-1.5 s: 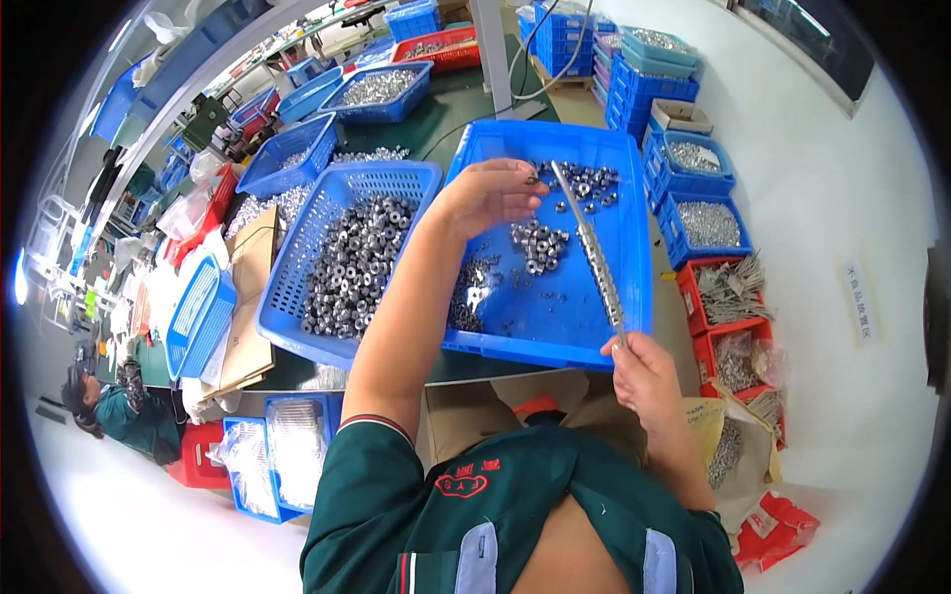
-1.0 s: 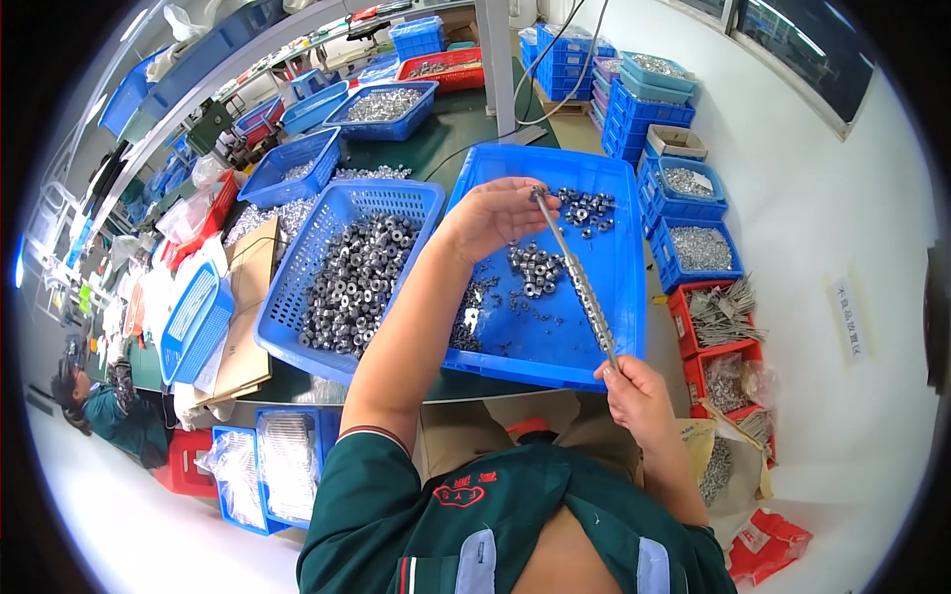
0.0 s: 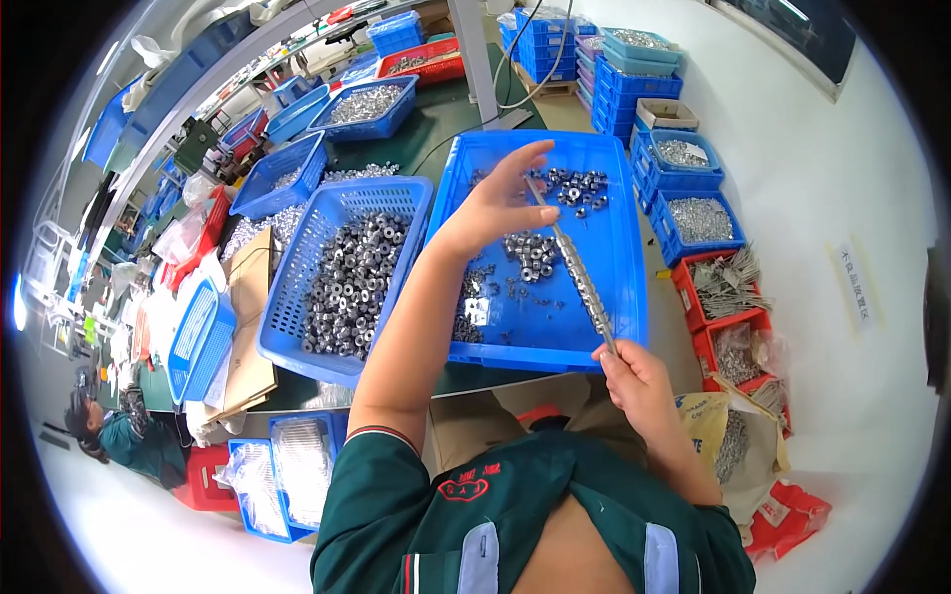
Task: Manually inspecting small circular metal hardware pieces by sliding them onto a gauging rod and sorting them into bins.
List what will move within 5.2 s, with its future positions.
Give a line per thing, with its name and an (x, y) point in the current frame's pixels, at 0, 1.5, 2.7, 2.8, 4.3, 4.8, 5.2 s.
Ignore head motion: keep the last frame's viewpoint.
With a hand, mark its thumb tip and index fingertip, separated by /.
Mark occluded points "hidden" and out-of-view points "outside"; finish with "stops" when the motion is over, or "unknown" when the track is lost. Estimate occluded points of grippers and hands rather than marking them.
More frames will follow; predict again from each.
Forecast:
metal gauging rod: (578, 267) (598, 258) (578, 269) (578, 268) hidden (587, 279) (586, 279)
stack of metal rings: (584, 285) (603, 273) (587, 285) (587, 284) hidden (592, 289) (591, 287)
left hand: (552, 209)/(557, 169) (538, 203)/(542, 201) (510, 174)/(531, 174) (510, 173)/(530, 172) (527, 279)/(531, 274) (518, 185)/(524, 188) (525, 181)/(535, 180)

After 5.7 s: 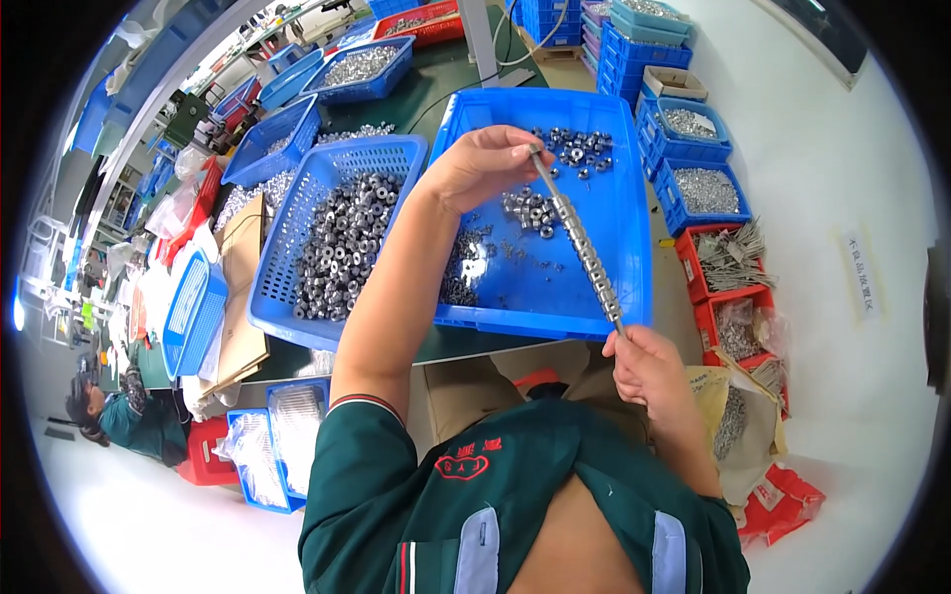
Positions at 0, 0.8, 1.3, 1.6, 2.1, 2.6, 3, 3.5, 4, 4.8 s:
metal gauging rod: (582, 241) (598, 239) (591, 237) (588, 246) (590, 243) (591, 231) (609, 236) (606, 236) (592, 246) (587, 248)
stack of metal rings: (590, 257) (602, 249) (597, 247) (591, 252) (591, 248) (594, 241) (611, 240) (607, 240) (593, 249) (587, 250)
small metal ring: hidden hidden hidden (526, 142) (540, 146) (561, 165) hidden hidden hidden hidden
left hand: (525, 150)/(539, 146) (528, 237)/(528, 222) (526, 185)/(530, 181) (512, 138)/(525, 132) (532, 141)/(541, 130) (551, 158)/(573, 136) (556, 222)/(561, 213) (562, 266)/(560, 253) (519, 123)/(539, 145) (536, 137)/(555, 147)

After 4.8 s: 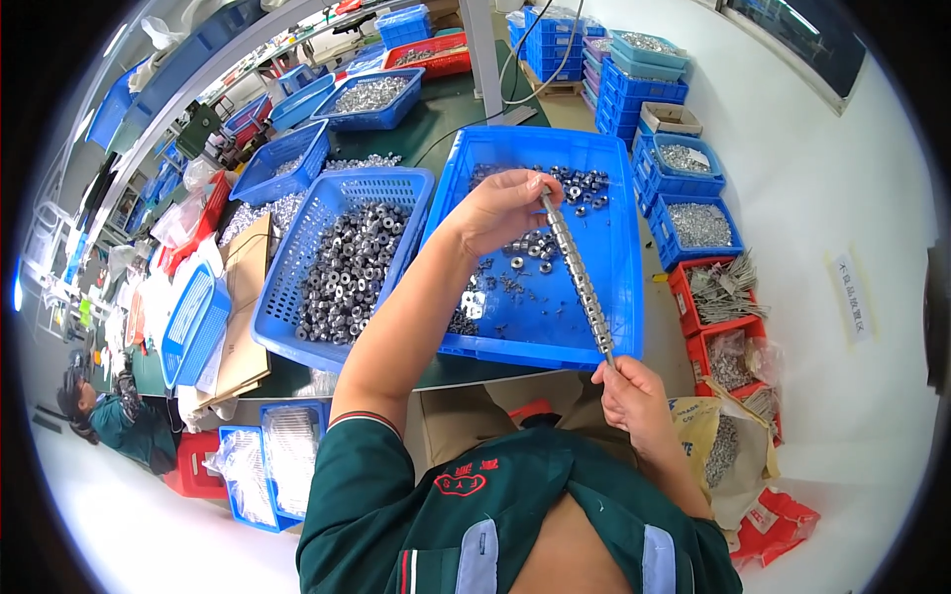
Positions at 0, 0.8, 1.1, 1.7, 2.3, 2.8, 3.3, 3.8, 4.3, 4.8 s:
metal gauging rod: (582, 281) (579, 278) (581, 276) (471, 254) (382, 289) (594, 274) (613, 304) (594, 300) (581, 289) (587, 296)
stack of metal rings: (582, 282) (580, 283) (583, 279) (422, 204) hidden hidden hidden hidden hidden hidden
small metal ring: hidden hidden hidden hidden hidden hidden hidden (535, 223) (538, 197) (536, 207)
left hand: (537, 175)/(555, 184) (541, 195)/(564, 196) (543, 194)/(569, 196) (410, 227)/(451, 188) (382, 240)/(381, 233) (404, 190)/(410, 167) (527, 257)/(523, 251) (532, 221)/(536, 221) (527, 190)/(533, 193) (531, 196)/(540, 199)
right hand: (608, 372)/(600, 382) (611, 373)/(599, 388) (606, 369)/(598, 384) (481, 268)/(484, 289) (373, 287)/(379, 298) (610, 345)/(602, 357) (628, 380)/(622, 391) (612, 381)/(608, 389) (605, 380)/(601, 390) (624, 386)/(618, 395)

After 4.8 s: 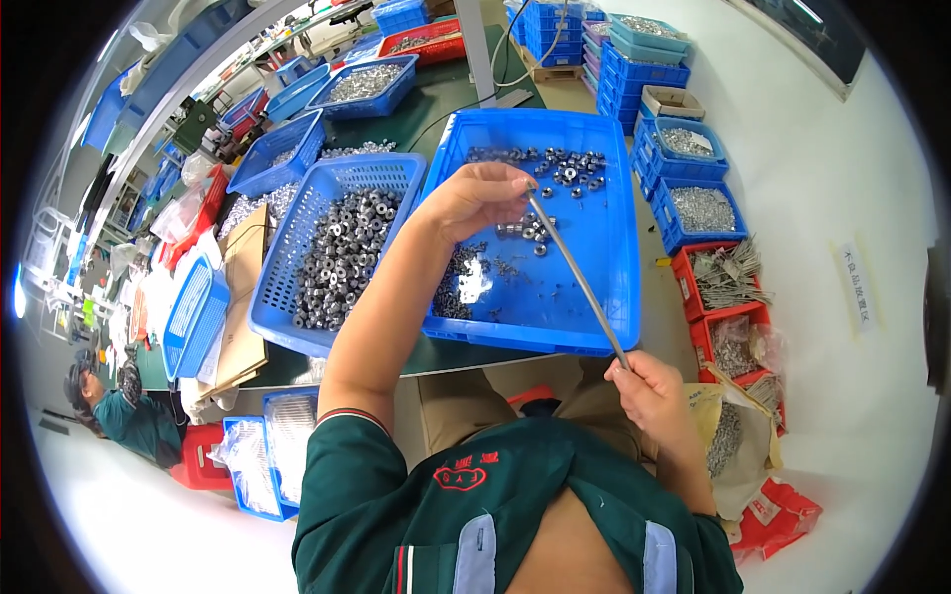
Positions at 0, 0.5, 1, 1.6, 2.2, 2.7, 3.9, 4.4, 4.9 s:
metal gauging rod: (581, 279) (594, 272) (596, 254) (596, 262) (582, 266) (579, 276) (589, 255) (585, 267) (585, 266)
small metal ring: (528, 189) (566, 201) (599, 261) (602, 280) (591, 284) (588, 292) (602, 293) stops
small metal ring: hidden hidden hidden hidden hidden (532, 183) (599, 283) stops
left hand: (522, 178)/(532, 181) (559, 197)/(571, 191) (555, 244)/(567, 237) (543, 259)/(544, 252) (538, 216)/(537, 214) (523, 171)/(536, 176) (500, 221)/(493, 215) (502, 230)/(500, 224) (511, 248)/(503, 235)
right hand: (620, 372)/(613, 381) (635, 360)/(618, 376) (613, 333)/(600, 305) (607, 352)/(602, 321) (604, 354)/(596, 324) (609, 360)/(597, 332) (607, 349)/(600, 317) stops

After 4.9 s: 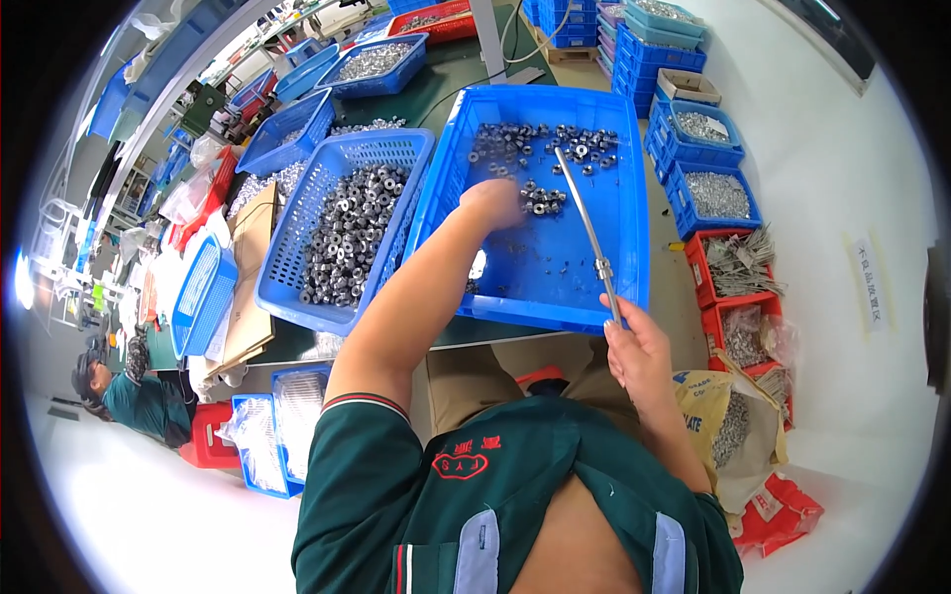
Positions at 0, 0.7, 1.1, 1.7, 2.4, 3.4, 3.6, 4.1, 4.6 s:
small metal ring: hidden hidden (520, 159) (573, 210) (605, 260) hidden hidden hidden hidden
small metal ring: hidden hidden hidden hidden hidden (539, 150) (540, 156) (591, 243) (597, 257)
left hand: (520, 224)/(512, 211) (514, 220)/(509, 212) (508, 151)/(519, 148) (570, 207)/(584, 185) (522, 213)/(524, 202) (526, 143)/(539, 145) (529, 151)/(537, 148) (583, 239)/(600, 233) (505, 185)/(508, 174)

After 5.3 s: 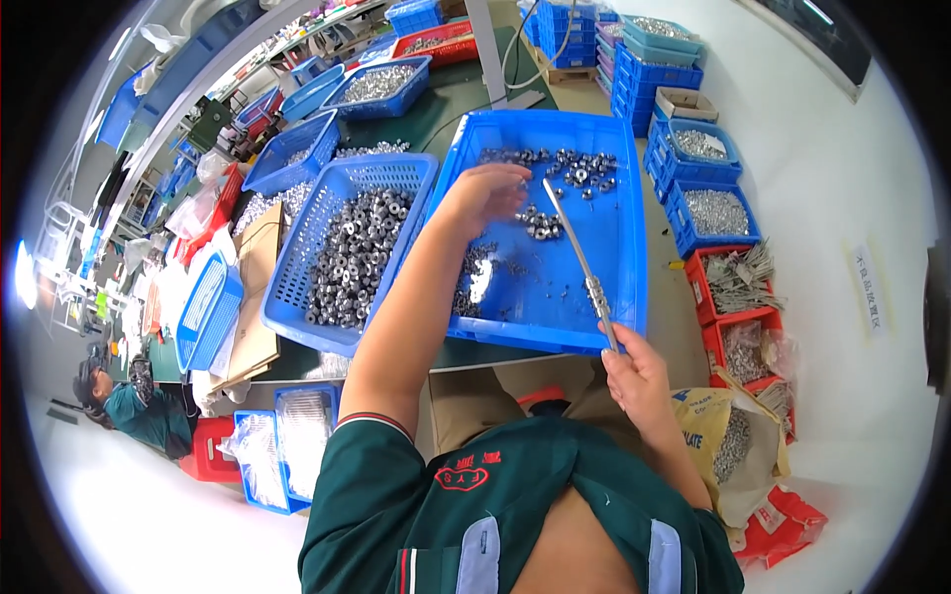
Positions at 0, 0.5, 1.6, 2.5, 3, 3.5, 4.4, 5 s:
small metal ring: hidden (536, 180) (592, 261) (599, 274) hidden hidden hidden hidden
small metal ring: hidden hidden hidden hidden hidden hidden (536, 183) (588, 259)
left hand: (517, 179)/(525, 178) (525, 171)/(532, 172) (576, 254)/(598, 244) (518, 233)/(525, 230) (521, 227)/(528, 223) (522, 238)/(524, 228) (529, 174)/(542, 180) (581, 249)/(592, 250)

